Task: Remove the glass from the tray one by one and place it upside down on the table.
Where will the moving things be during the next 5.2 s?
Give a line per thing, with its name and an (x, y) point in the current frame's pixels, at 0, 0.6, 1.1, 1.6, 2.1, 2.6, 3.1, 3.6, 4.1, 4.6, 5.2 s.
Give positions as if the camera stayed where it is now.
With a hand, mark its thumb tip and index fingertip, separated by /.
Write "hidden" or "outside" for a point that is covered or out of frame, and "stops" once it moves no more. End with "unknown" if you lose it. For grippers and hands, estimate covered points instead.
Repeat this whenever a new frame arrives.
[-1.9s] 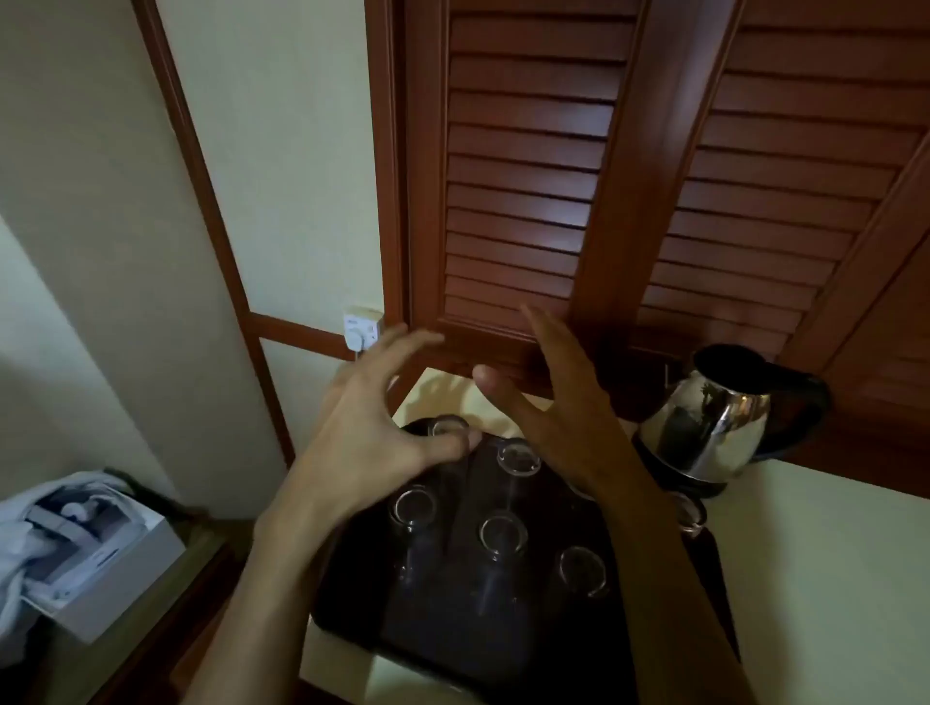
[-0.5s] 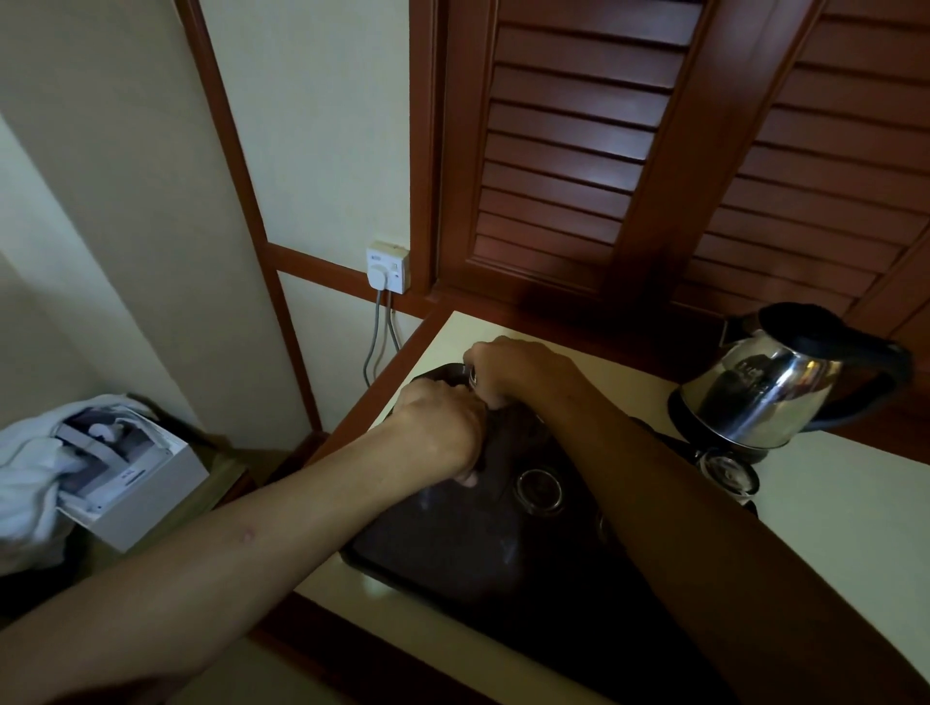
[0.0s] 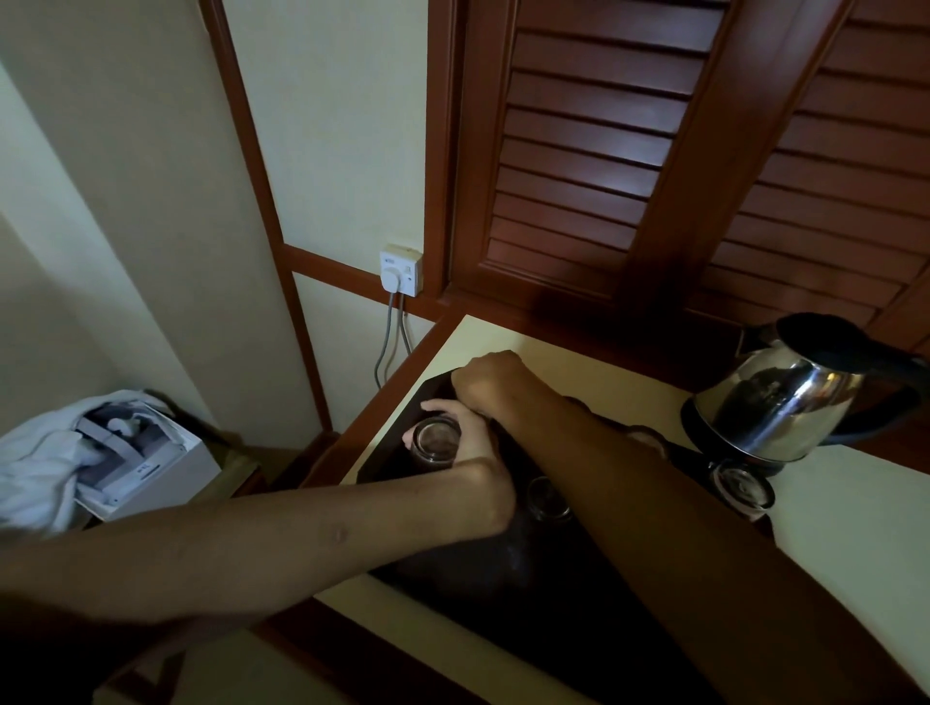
wide clear glass: hidden (445, 404) (503, 361) (736, 422) outside outside outside outside outside stops
narrow clear glass: (499, 369) (524, 348) (615, 352) (821, 422) outside outside outside (926, 555) (920, 564) stops

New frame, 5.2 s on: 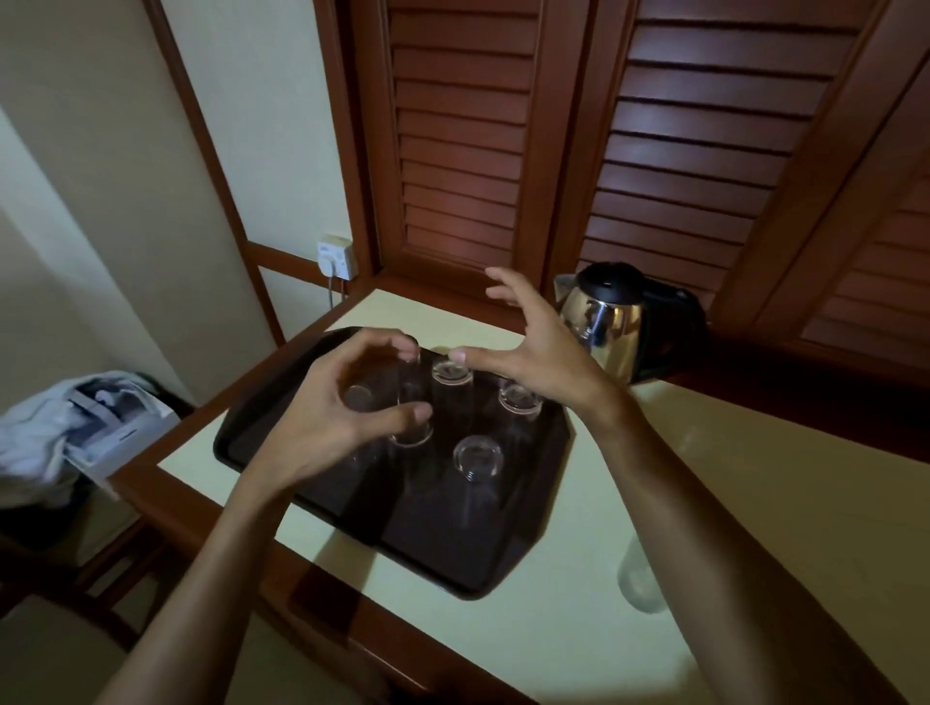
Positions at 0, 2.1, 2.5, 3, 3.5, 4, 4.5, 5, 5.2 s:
wide clear glass: (359, 410) (327, 368) (281, 297) (292, 299) (357, 316) (571, 388) (849, 511) (843, 605) (823, 605)
narrow clear glass: (410, 374) hidden (379, 291) (398, 290) (439, 306) (656, 363) (914, 434) (839, 479) (821, 494)
left hand: (430, 408)/(415, 349) (296, 372)/(302, 355) (271, 309)/(319, 270) (314, 280)/(322, 279) (378, 317)/(386, 282) (636, 411)/(612, 347) outside/(904, 479) outside/(873, 582) (893, 661)/(853, 597)
right hand: (456, 355)/(488, 272) (379, 359)/(392, 338) (343, 288)/(370, 286) (367, 265)/(398, 252) (419, 288)/(437, 276) (619, 352)/(641, 336) (852, 425)/(862, 398) (788, 479)/(807, 451) (767, 496)/(795, 471)

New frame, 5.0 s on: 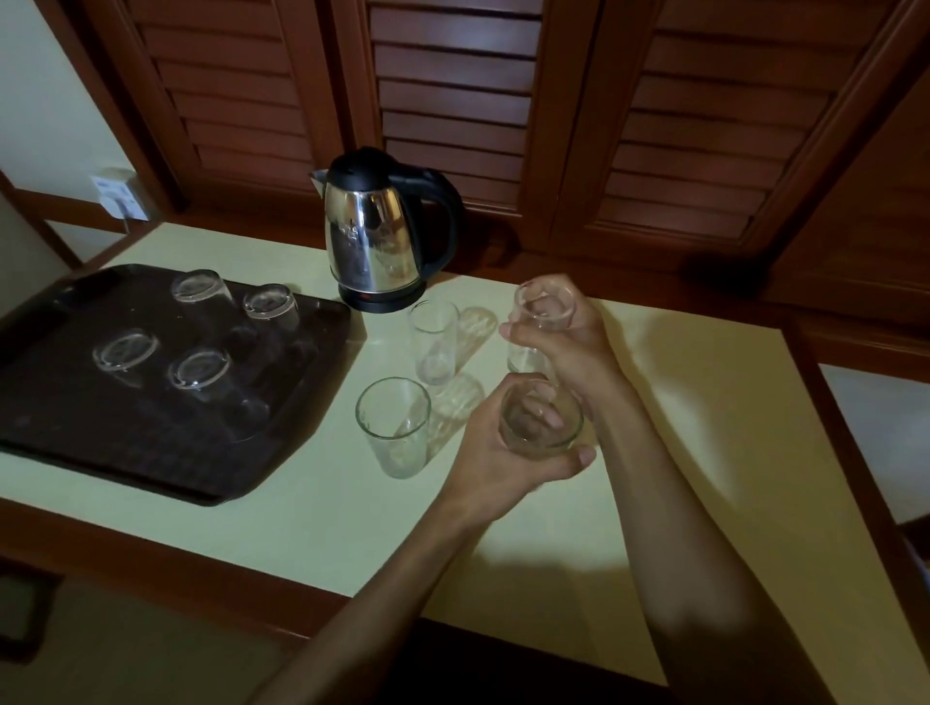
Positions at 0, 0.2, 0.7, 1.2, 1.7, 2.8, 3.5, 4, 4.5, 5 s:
wide clear glass: (538, 429) (535, 435) (530, 448) (533, 449) (523, 455) stops
narrow clear glass: (538, 323) (534, 341) (542, 357) stops
clear drinking glass: (145, 372) (145, 372) (145, 372) (145, 372) (145, 372) hidden hidden (115, 326) (12, 269) outside
narrow clear glass: (211, 307) (211, 307) (211, 307) (211, 307) (211, 307) (211, 307) (198, 312) (174, 273) (144, 225) (110, 212)
left hand: (584, 453)/(550, 403) (572, 464)/(547, 420) (566, 474)/(537, 429) (562, 482)/(540, 434) (566, 462)/(524, 390) (140, 230)/(145, 229) (143, 324)/(115, 313) (63, 354)/(46, 352) (12, 303)/(33, 259) outside/(15, 205)
right hand: (501, 331)/(523, 305) (499, 353)/(522, 327) (508, 365)/(532, 338) (508, 369)/(529, 344) (527, 341)/(561, 284) (208, 219)/(218, 180) (159, 309)/(169, 285) (193, 297)/(187, 299) (91, 210)/(155, 226) (83, 219)/(109, 178)

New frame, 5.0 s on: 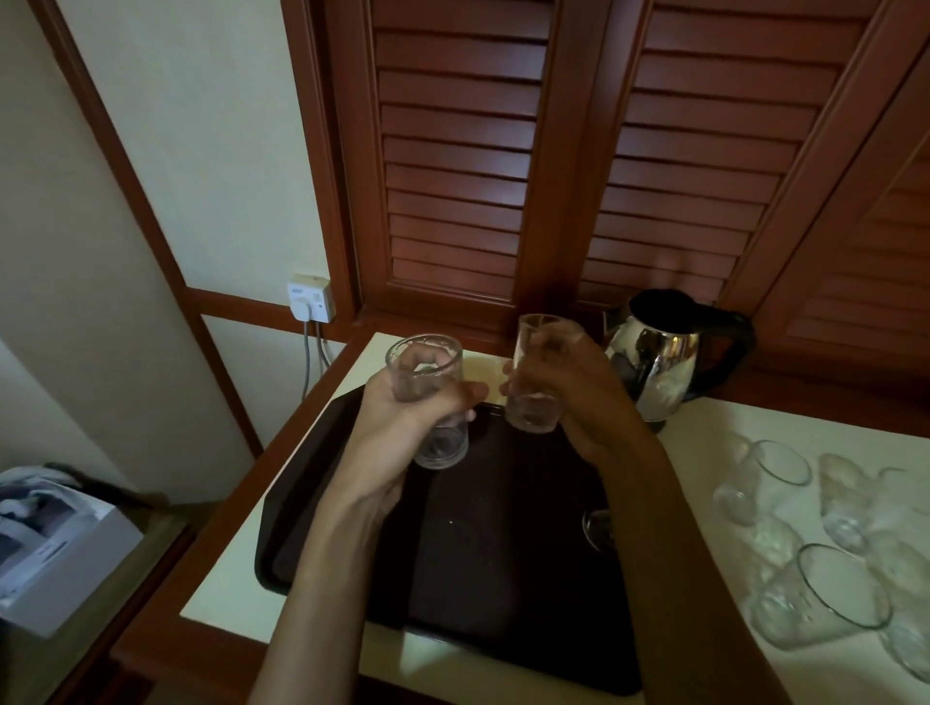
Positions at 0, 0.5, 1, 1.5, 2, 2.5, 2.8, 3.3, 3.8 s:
clear drinking glass: (432, 400) (519, 384) (864, 462) outside outside outside outside outside outside
narrow clear glass: (539, 374) (587, 370) (843, 413) outside outside outside outside outside outside
left hand: (484, 391)/(460, 369) (565, 395)/(565, 378) outside outside outside outside outside outside outside
right hand: (505, 378)/(522, 337) (553, 359)/(570, 343) (850, 415)/(860, 404) outside outside outside outside outside outside

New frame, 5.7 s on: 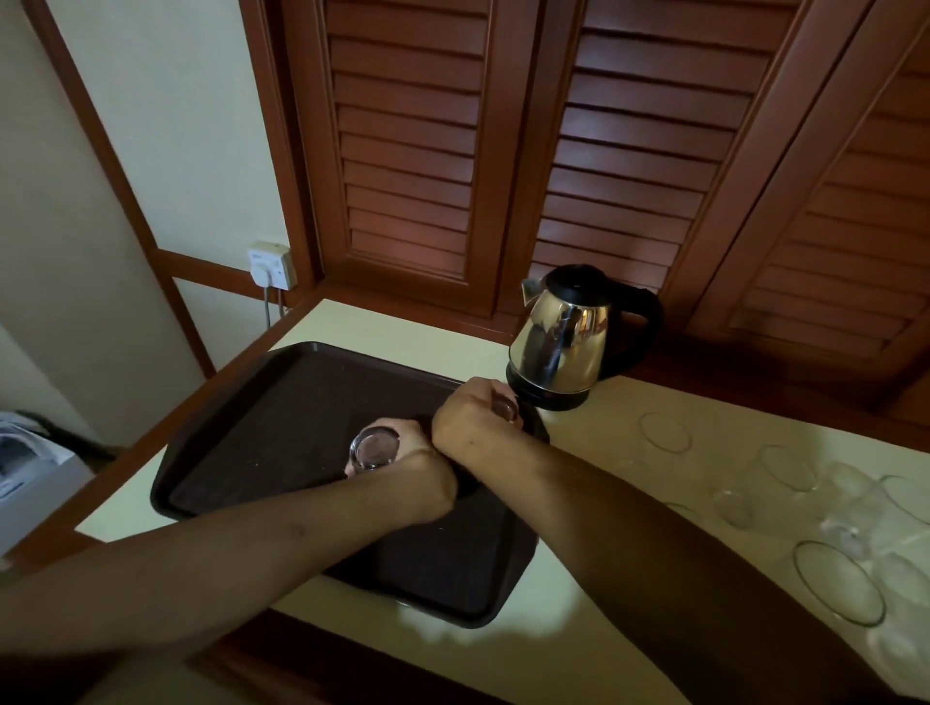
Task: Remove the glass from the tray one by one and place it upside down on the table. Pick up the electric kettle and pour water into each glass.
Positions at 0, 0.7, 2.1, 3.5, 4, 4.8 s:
clear drinking glass: (376, 451) (431, 360) outside outside stops
narrow clear glass: (503, 411) (520, 386) outside outside stops
left hand: (380, 496)/(371, 474) (465, 366)/(464, 351) outside outside outside (613, 277)/(557, 297)
right hand: (488, 451)/(496, 439) (491, 375)/(490, 367) outside outside outside (676, 271)/(635, 331)

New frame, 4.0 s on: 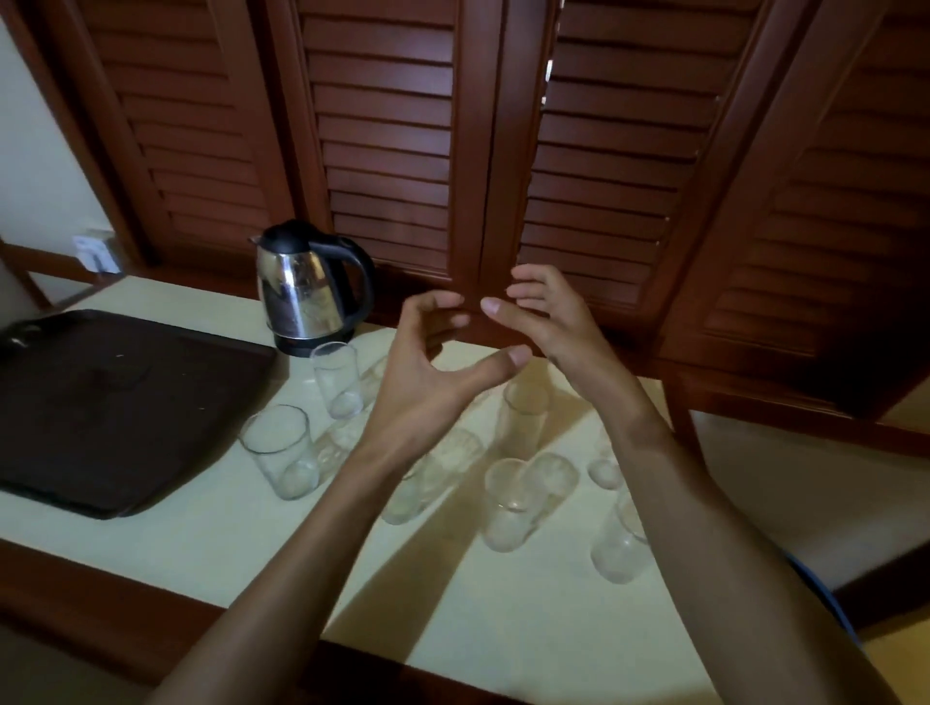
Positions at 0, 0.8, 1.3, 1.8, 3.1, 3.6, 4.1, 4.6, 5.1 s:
wide clear glass: (282, 451) (282, 451) (282, 451) (282, 451) (282, 451) (284, 447) (277, 403) (271, 390) (249, 414)
steel electric kettle: (301, 288) (307, 290) (307, 265) (269, 194) (291, 305) (341, 318) (331, 347) (315, 364) (305, 356)
left hand: (527, 359)/(470, 301) (280, 223)/(277, 251) (258, 201)/(267, 215) (147, 208)/(247, 212) (250, 361)/(256, 338) (318, 467)/(290, 407) (291, 427)/(277, 395) (287, 421)/(274, 382) (260, 443)/(249, 409)
right hand: (485, 302)/(506, 271) (382, 223)/(347, 278) (382, 228)/(360, 241) (379, 143)/(342, 157) (394, 176)/(395, 303) (426, 194)/(423, 282) (369, 171)/(398, 263) (237, 158)/(331, 234) (217, 134)/(282, 206)

